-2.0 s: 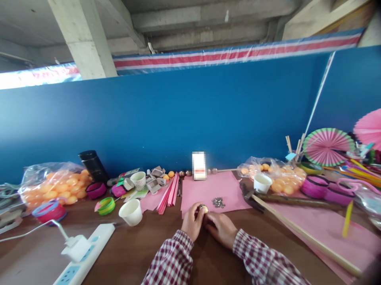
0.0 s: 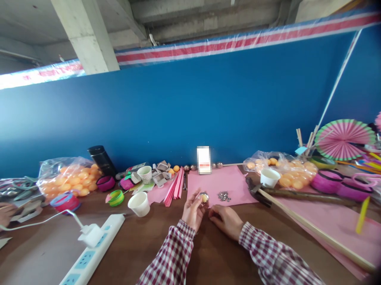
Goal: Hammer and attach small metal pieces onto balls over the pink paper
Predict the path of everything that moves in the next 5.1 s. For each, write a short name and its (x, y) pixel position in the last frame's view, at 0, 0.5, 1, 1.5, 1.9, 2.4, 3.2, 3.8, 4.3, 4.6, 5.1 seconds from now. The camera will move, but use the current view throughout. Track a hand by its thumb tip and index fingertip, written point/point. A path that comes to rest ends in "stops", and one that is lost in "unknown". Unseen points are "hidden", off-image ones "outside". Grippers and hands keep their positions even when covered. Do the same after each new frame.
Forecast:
left hand: (201, 196)/(200, 188) (196, 194)/(202, 191) (197, 194)/(202, 190) (200, 195)/(202, 190) (205, 199)/(203, 189) (203, 200)/(203, 191) (202, 196)/(200, 189) (203, 197)/(203, 192) (205, 199)/(204, 191) (208, 201)/(205, 190) (208, 200)/(206, 192)
right hand: (214, 218)/(211, 218) (214, 218)/(211, 218) (214, 219)/(211, 218) (214, 218)/(211, 218) (214, 218)/(211, 218) (214, 219)/(211, 218) (214, 215)/(211, 215) (213, 216)/(210, 215) (216, 202)/(215, 202) stops

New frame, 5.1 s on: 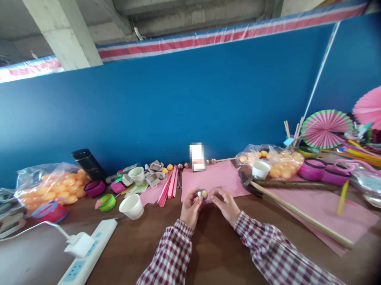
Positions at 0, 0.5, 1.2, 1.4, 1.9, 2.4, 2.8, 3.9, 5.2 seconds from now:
right hand: (211, 196)/(211, 196) (211, 196)/(210, 198) (210, 196)/(210, 199) (210, 196)/(210, 200) (209, 197)/(210, 201) (209, 198)/(210, 202) (209, 198)/(209, 203) (209, 199)/(205, 191) (210, 197)/(208, 191)

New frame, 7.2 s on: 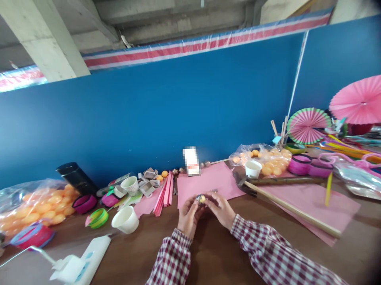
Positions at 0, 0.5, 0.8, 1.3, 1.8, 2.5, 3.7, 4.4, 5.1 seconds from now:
left hand: (198, 201)/(198, 195) (199, 202)/(200, 198) (196, 201)/(200, 200) (198, 202)/(200, 201) (196, 201)/(195, 199) (202, 206)/(196, 197) (205, 207)/(199, 196) stops
right hand: (205, 202)/(202, 195) (204, 206)/(200, 194) (203, 211)/(199, 197) (203, 211)/(199, 199) (224, 186)/(221, 182) (223, 194)/(221, 196) (207, 201)/(207, 201) (205, 204)/(206, 206) (205, 205)/(206, 208)

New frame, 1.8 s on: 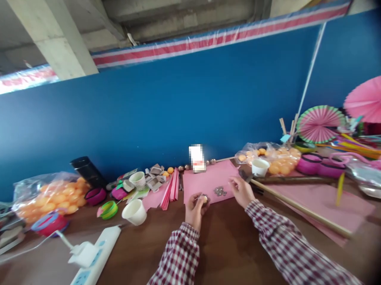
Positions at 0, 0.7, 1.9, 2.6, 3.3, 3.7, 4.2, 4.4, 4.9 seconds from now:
left hand: (202, 196)/(201, 194) (208, 201)/(202, 192) (211, 202)/(205, 192) stops
right hand: (230, 182)/(227, 179) (228, 191)/(226, 192) (214, 196)/(213, 197) (212, 199)/(212, 202) (212, 200)/(212, 203) (212, 200)/(213, 204) (212, 201)/(213, 203) (212, 201)/(213, 201) (212, 201)/(208, 193)

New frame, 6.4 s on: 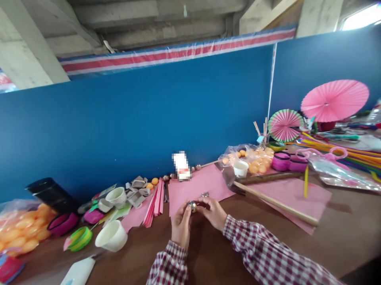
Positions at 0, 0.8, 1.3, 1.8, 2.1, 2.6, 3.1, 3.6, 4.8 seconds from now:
right hand: (196, 207)/(193, 201) (196, 213)/(192, 201) (215, 193)/(208, 190) (213, 195)/(212, 196) (213, 192)/(213, 194) (196, 206)/(196, 209) stops

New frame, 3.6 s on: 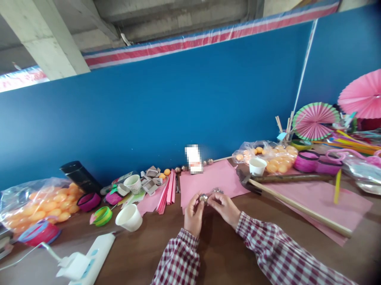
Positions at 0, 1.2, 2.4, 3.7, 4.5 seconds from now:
right hand: (208, 200)/(209, 204) (209, 201)/(210, 203) (207, 204)/(209, 200) (210, 209)/(203, 194) (214, 200)/(210, 185)

